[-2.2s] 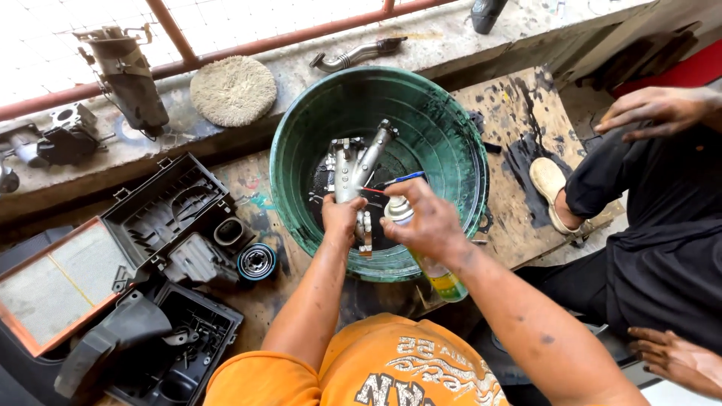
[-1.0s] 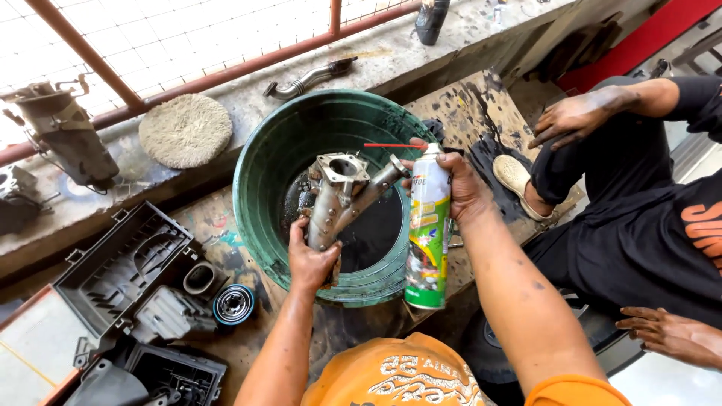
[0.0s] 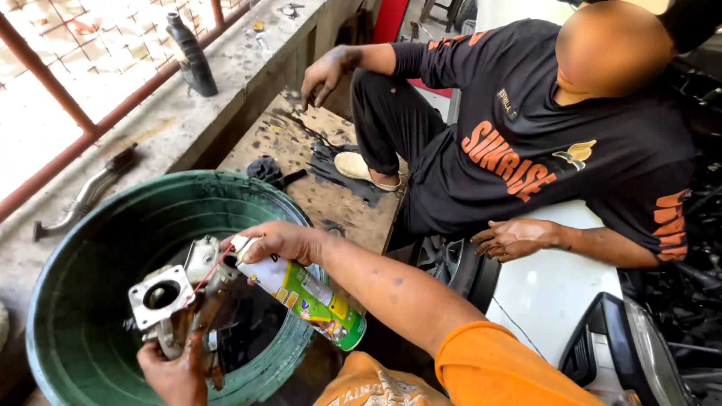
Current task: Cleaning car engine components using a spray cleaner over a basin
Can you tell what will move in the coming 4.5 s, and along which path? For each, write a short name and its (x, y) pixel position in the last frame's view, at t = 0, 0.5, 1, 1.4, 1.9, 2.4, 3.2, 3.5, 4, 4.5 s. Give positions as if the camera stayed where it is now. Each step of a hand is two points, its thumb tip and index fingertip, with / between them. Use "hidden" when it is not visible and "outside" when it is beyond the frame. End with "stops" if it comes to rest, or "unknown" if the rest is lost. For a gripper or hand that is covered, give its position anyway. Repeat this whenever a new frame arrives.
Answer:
silver metal intake pipe: (178, 302) (188, 295) (188, 304) (195, 300) (180, 301) (179, 308) (190, 309) (198, 303) (206, 286) (202, 288)
green and white spray can: (300, 293) (304, 292) (291, 294) (309, 309) (349, 329) (360, 330) (318, 329) (314, 330) (308, 328) (282, 316)
left hand: (195, 331)/(165, 339) (213, 321)/(187, 316) (212, 310)/(188, 295) (218, 311)/(207, 313) (199, 308)/(164, 319) (199, 315)/(163, 330) (204, 319)/(171, 320) (212, 311)/(182, 323) (221, 301)/(188, 317) (220, 300)/(193, 317)
right hand: (249, 260)/(222, 246) (243, 262)/(221, 248) (234, 267)/(209, 251) (267, 263)/(241, 247) (326, 262)/(309, 235) (337, 288)/(323, 239) (290, 344)/(268, 296) (287, 341)/(268, 291) (267, 331)/(246, 284) (232, 322)/(206, 279)

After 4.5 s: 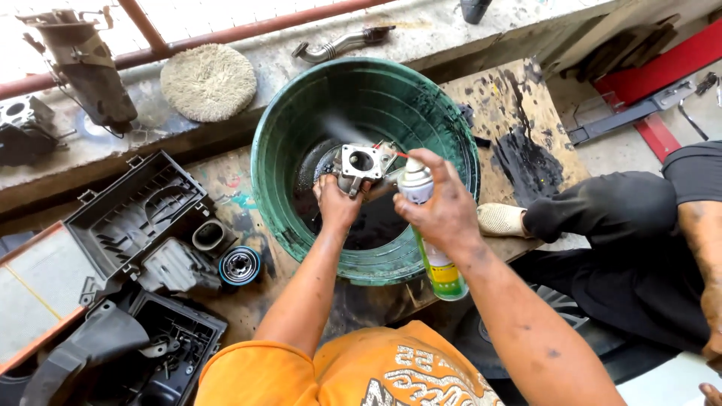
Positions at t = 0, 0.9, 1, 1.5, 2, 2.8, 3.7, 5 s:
green and white spray can: (433, 235) (446, 256) (445, 254) (436, 240) (433, 249) (449, 253) (468, 256) (462, 215)
right hand: (395, 207)/(406, 160) (403, 222)/(413, 175) (406, 217)/(415, 171) (394, 211)/(403, 164) (391, 215)/(400, 169) (404, 222)/(413, 170) (421, 224)/(429, 172) (470, 182)/(459, 159)

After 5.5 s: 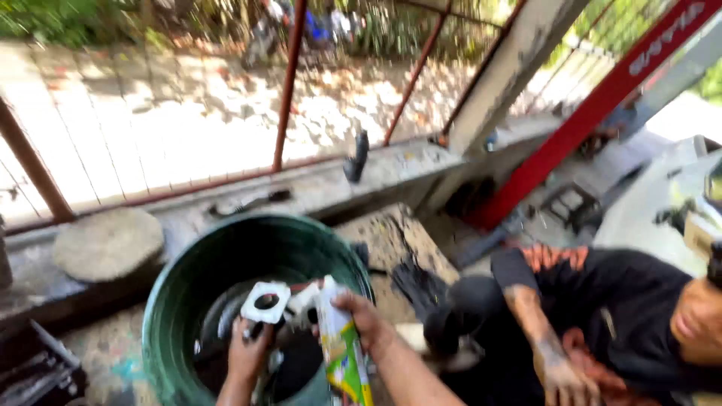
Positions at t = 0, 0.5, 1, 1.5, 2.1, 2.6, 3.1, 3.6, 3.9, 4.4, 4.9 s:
silver metal intake pipe: (272, 308) (257, 292) (268, 318) (262, 312) (265, 322) (278, 297) (278, 292) (268, 299) (266, 298) (256, 305) (246, 301)
green and white spray can: (343, 350) (331, 336) (352, 348) (323, 334) (332, 343) (355, 348) (332, 382) (330, 380) (321, 373) (350, 362) (330, 337)
left hand: (269, 327)/(262, 317) (242, 320)/(243, 298) (231, 301)/(271, 307) (236, 305)/(267, 311) (247, 315)/(269, 327) (253, 298)/(264, 311) (255, 287)/(267, 303) (248, 295)/(260, 310) (245, 296)/(249, 323) (238, 304)/(231, 338) (224, 300)/(229, 343)
right hand: (336, 307)/(319, 291) (307, 285)/(299, 278) (318, 308)/(310, 277) (294, 330)/(276, 294) (307, 347)/(283, 311) (322, 334)/(332, 280) (296, 357)/(303, 313) (293, 363)/(296, 318) (290, 360)/(294, 318) (323, 335)/(337, 295) (302, 304)/(315, 270)

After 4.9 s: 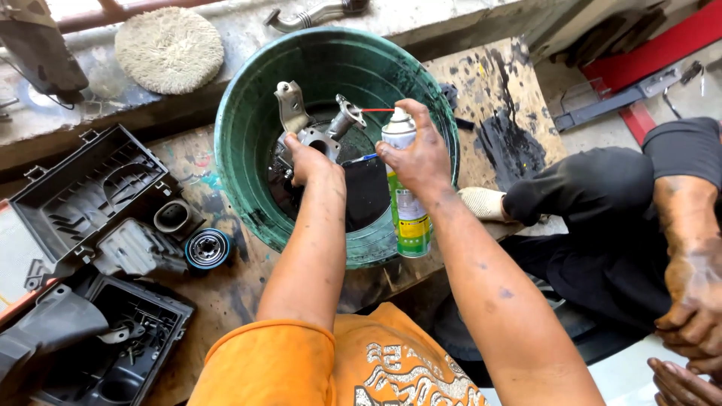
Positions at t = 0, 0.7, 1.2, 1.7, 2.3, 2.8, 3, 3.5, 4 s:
green and white spray can: (406, 187) (414, 174) (430, 180) (432, 181) (425, 183) (428, 183) (429, 189) (423, 188) (419, 187)
left hand: (290, 127)/(298, 173) (282, 115)/(297, 159) (286, 112)/(304, 148) (288, 119)/(309, 140) (297, 127)/(325, 137) (296, 132)/(323, 141) stops
right hand: (379, 146)/(399, 105) (379, 132)/(398, 86) (391, 137)/(409, 90) (394, 137)/(415, 88) (387, 137)/(408, 89) (385, 145)/(403, 93) (385, 149)/(401, 96) (379, 151)/(394, 101) (379, 148)/(397, 99)

